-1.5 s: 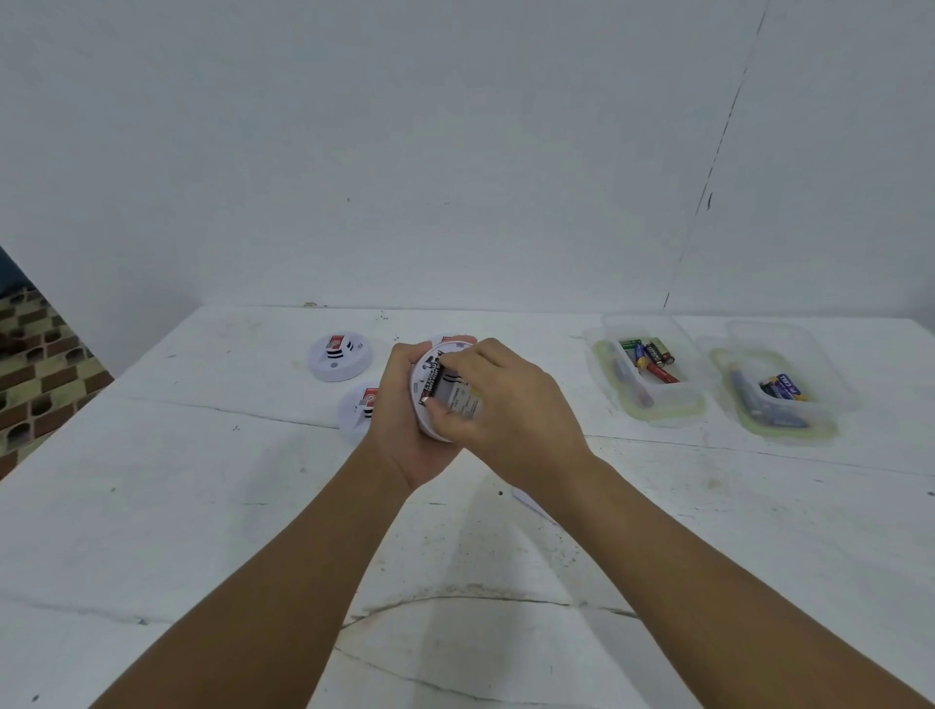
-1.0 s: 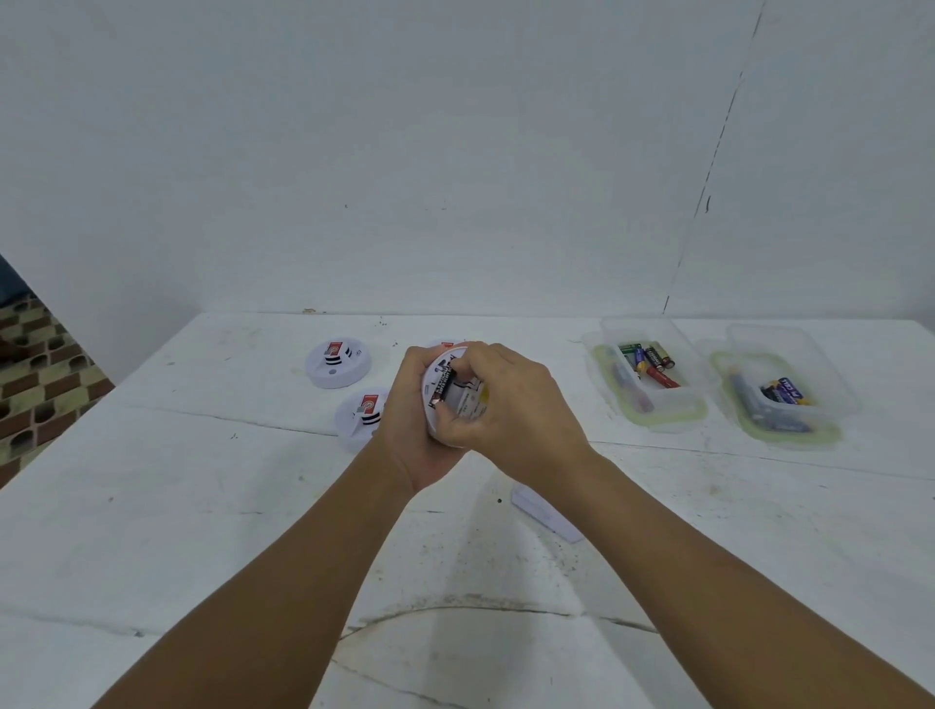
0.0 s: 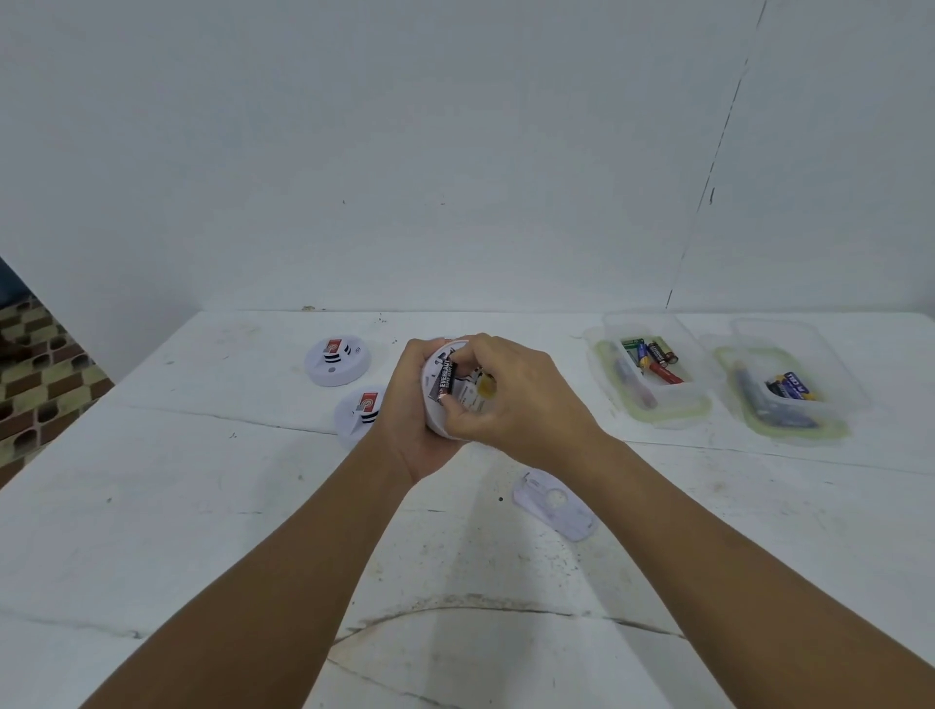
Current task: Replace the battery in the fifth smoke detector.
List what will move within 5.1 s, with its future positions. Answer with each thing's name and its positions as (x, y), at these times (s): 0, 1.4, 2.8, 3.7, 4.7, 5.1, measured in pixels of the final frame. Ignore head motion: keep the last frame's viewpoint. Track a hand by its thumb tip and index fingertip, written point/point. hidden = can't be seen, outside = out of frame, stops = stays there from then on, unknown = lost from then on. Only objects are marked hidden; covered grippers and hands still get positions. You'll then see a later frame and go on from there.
white round smoke detector: (456, 389) (660, 360) (610, 360) (585, 362) (569, 375) (532, 409)
black battery: (446, 377) (791, 345) hidden hidden (768, 381) (768, 381)
black battery: hidden hidden hidden hidden (613, 309) (577, 345)
left hand: (459, 345)/(478, 358) (650, 313)/(683, 318) (599, 318)/(630, 320) (576, 323)/(601, 327) (558, 334)/(585, 338) (525, 366)/(549, 361)
right hand: (444, 401)/(454, 370) (786, 355)/(779, 335) (745, 340)/(738, 317) (653, 366)/(628, 349) (597, 317)/(619, 309) (553, 380)/(543, 395)

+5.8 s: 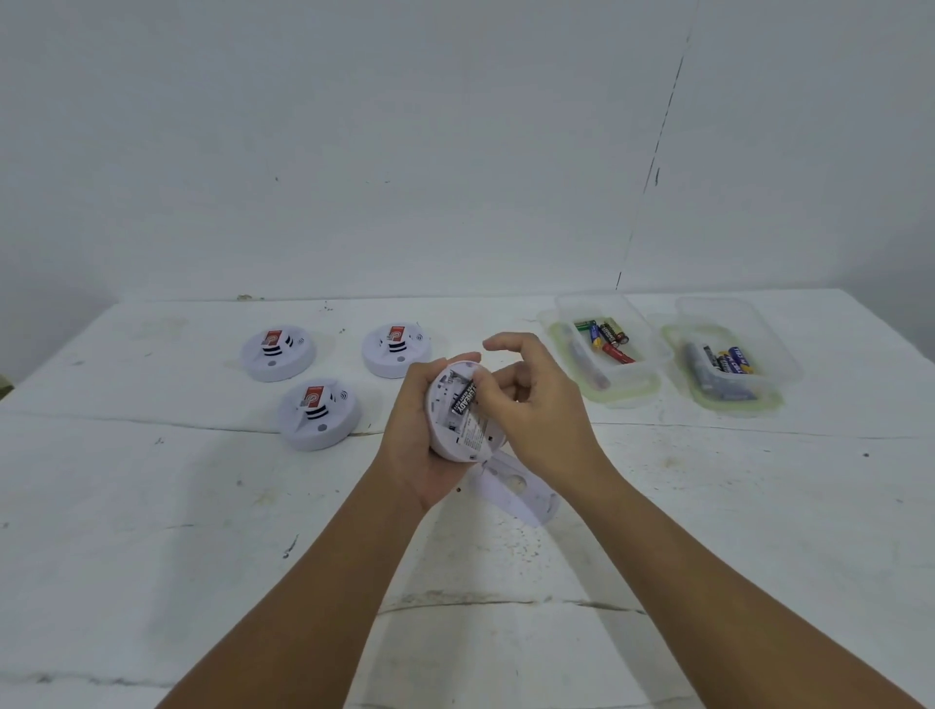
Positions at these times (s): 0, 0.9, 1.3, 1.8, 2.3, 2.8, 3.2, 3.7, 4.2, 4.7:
right hand: (479, 369)/(478, 355) (449, 420)/(454, 366) (456, 407)/(466, 365) (455, 396)/(476, 370) (471, 391)/(478, 365) (465, 381)/(485, 362) (460, 388)/(483, 367) (452, 390)/(476, 364) (448, 395)/(468, 363) (448, 392)/(460, 363)

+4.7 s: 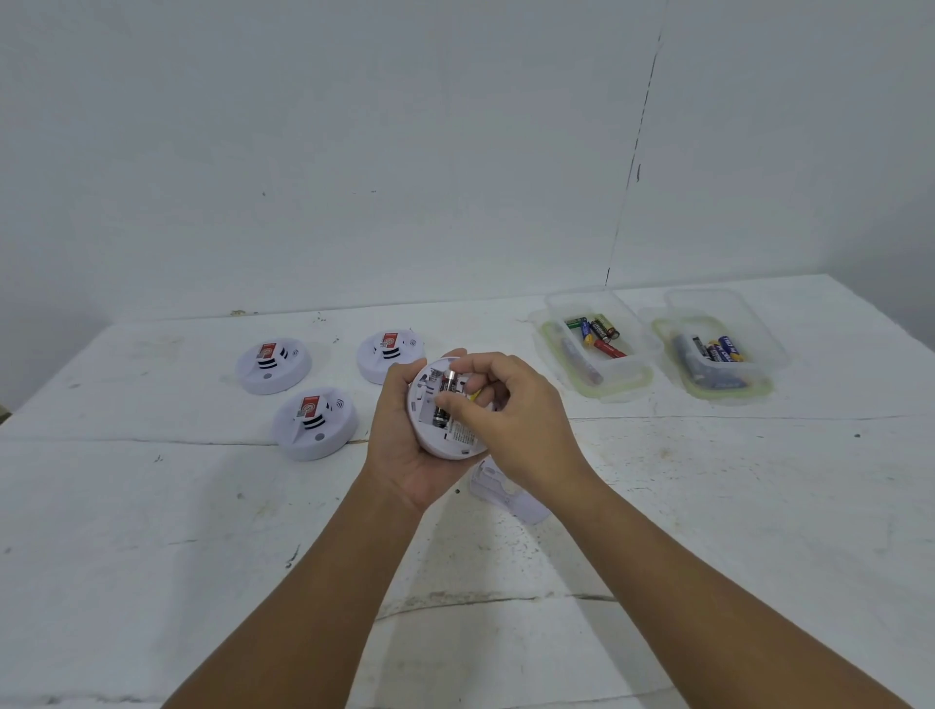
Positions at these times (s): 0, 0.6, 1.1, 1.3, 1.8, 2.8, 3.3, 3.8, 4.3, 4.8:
white round smoke detector: (449, 408) (445, 398) (462, 394) (478, 388) (533, 344) (534, 346) (530, 349) (527, 348) (516, 380) (491, 423)
black battery: (444, 399) (442, 393) (454, 391) (470, 381) (524, 336) (527, 337) (524, 341) (518, 341) (507, 371) (485, 418)
black battery: hidden hidden hidden hidden hidden (594, 334) (593, 344) (589, 321) (537, 314) (508, 388)
left hand: (439, 362)/(464, 357) (438, 351)/(465, 344) (460, 343)/(482, 347) (485, 341)/(501, 341) (527, 300)/(546, 307) (528, 304)/(547, 310) (526, 306)/(544, 312) (515, 306)/(537, 309) (511, 334)/(542, 335) (482, 379)/(511, 381)
right hand: (441, 395)/(452, 366) (446, 385)/(455, 375) (461, 388)/(458, 372) (485, 380)/(475, 363) (605, 333)/(594, 331) (619, 323)/(612, 323) (615, 327)/(592, 331) (617, 311)/(602, 309) (537, 330)/(527, 291) (503, 391)/(503, 366)

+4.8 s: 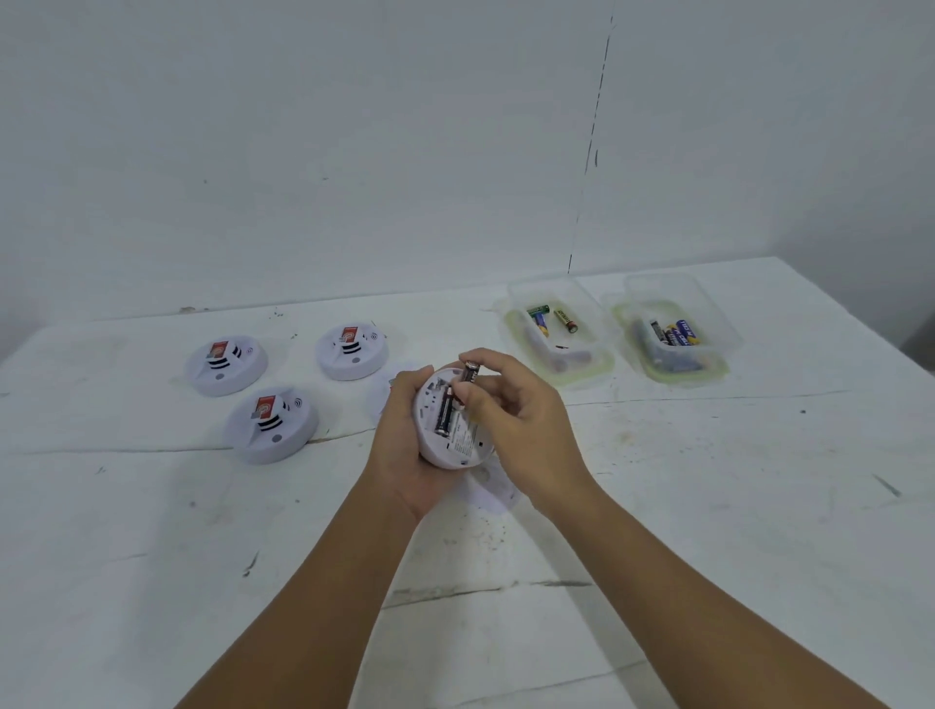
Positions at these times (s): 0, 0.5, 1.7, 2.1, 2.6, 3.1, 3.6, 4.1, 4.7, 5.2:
white round smoke detector: (451, 417) (426, 439) (418, 427) (412, 421) (410, 417) (398, 415) (417, 415) (418, 419) (423, 408) (428, 410)
black battery: (446, 412) (420, 441) (413, 420) (407, 412) hidden hidden hidden hidden hidden hidden
black battery: (466, 382) (425, 412) (439, 394) (429, 397) (401, 410) (382, 404) (402, 404) (403, 409) (410, 400) (410, 402)
left hand: (441, 372)/(471, 373) (420, 387)/(444, 396) (415, 377)/(436, 373) (408, 372)/(428, 372) (407, 366)/(427, 367) (385, 362)/(410, 364) (410, 364)/(432, 361) (409, 371)/(432, 368) (413, 356)/(439, 355) (416, 360)/(444, 359)
right hand: (461, 385)/(460, 359) (430, 409)/(431, 385) (450, 397)/(456, 382) (437, 384)/(439, 370) (409, 402)/(401, 400) (383, 422)/(374, 391) (404, 428)/(410, 390) (416, 431)/(419, 414) (427, 421)/(422, 393) (421, 428)/(425, 397)

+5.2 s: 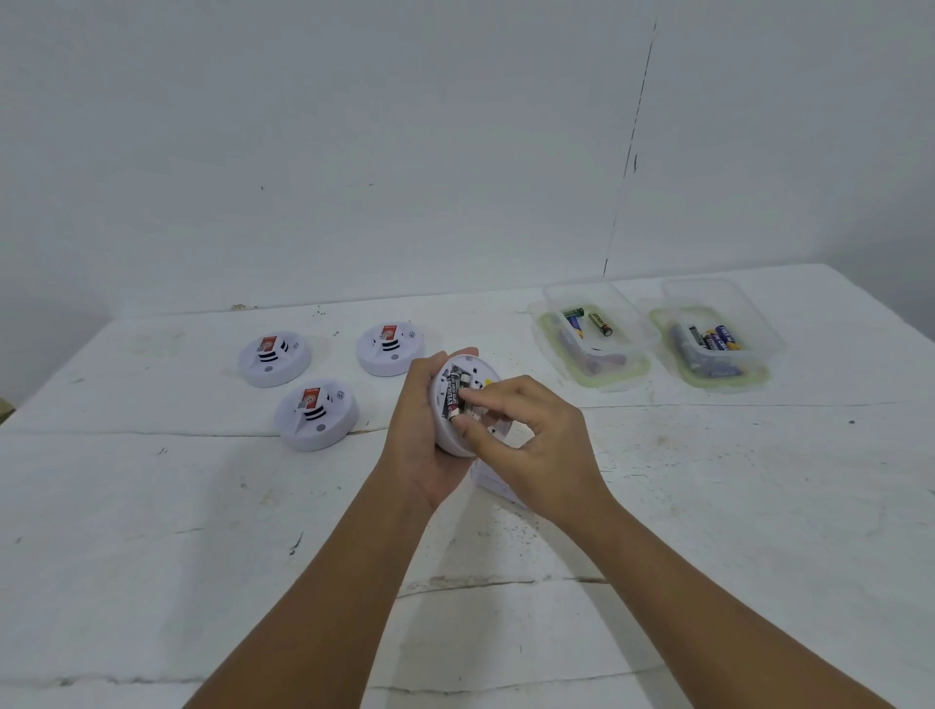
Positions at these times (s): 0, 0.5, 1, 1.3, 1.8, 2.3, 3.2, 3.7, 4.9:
white round smoke detector: (467, 403) (470, 405) (465, 402) (465, 397) (467, 395) (453, 399) (451, 410) (453, 413) (425, 408)
white mounting plate: (497, 484) (497, 484) (497, 484) (497, 484) (497, 484) (497, 484) (497, 484) (497, 484) (476, 397)
black battery: (451, 395) (450, 398) (445, 394) (448, 390) (450, 384) (436, 387) (435, 394) (437, 400) (408, 395)
left hand: (458, 355)/(483, 355) (455, 354)/(490, 357) (450, 351)/(480, 354) (452, 346)/(480, 348) (456, 346)/(481, 348) (447, 350)/(466, 351) (453, 363)/(464, 369) (447, 368)/(468, 374) (407, 359)/(441, 358)
right hand: (462, 420)/(466, 390) (452, 423)/(461, 381) (446, 420)/(449, 380) (457, 414)/(463, 390) (459, 410)/(464, 393) (446, 406)/(447, 394) (439, 410)/(441, 389) (434, 420)/(444, 399) (466, 421)/(476, 364)

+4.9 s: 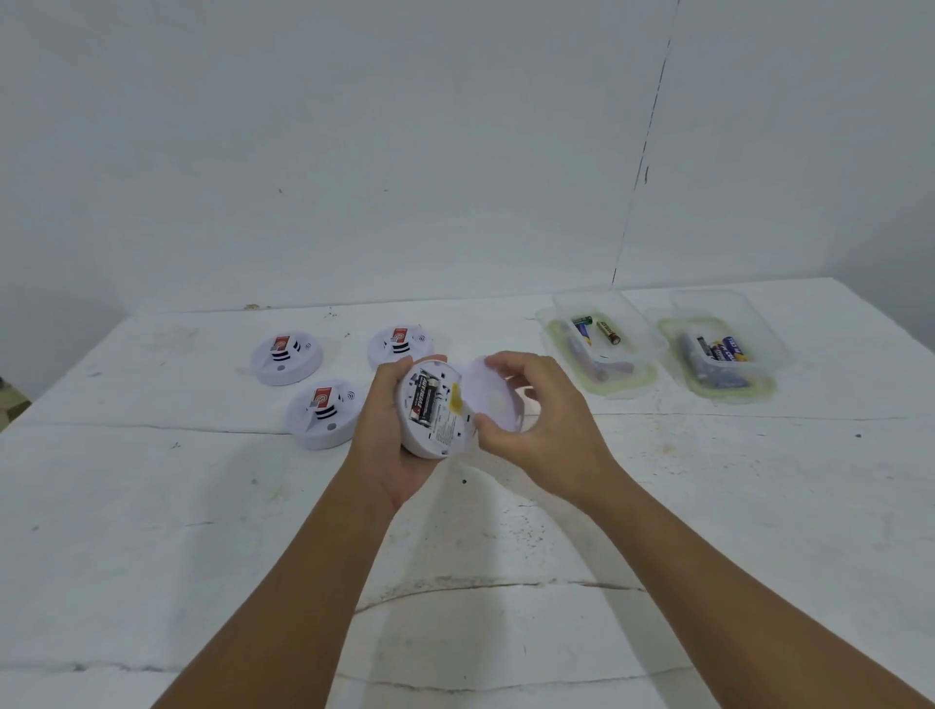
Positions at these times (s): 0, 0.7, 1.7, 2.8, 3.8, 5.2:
white round smoke detector: (435, 409) (446, 411) (445, 406) (437, 400) (428, 397) (457, 390)
white mounting plate: (491, 398) (450, 407) (451, 397) (446, 391) (428, 387) hidden
left hand: (419, 360)/(452, 361) (427, 359)/(463, 364) (431, 356)/(463, 356) (422, 349)/(455, 353) (418, 345)/(451, 352) (440, 343)/(443, 335)
right hand: (476, 422)/(487, 367) (444, 431)/(440, 389) (438, 423)/(452, 363) (432, 415)/(433, 377) (426, 419)/(427, 366) (484, 375)/(483, 351)

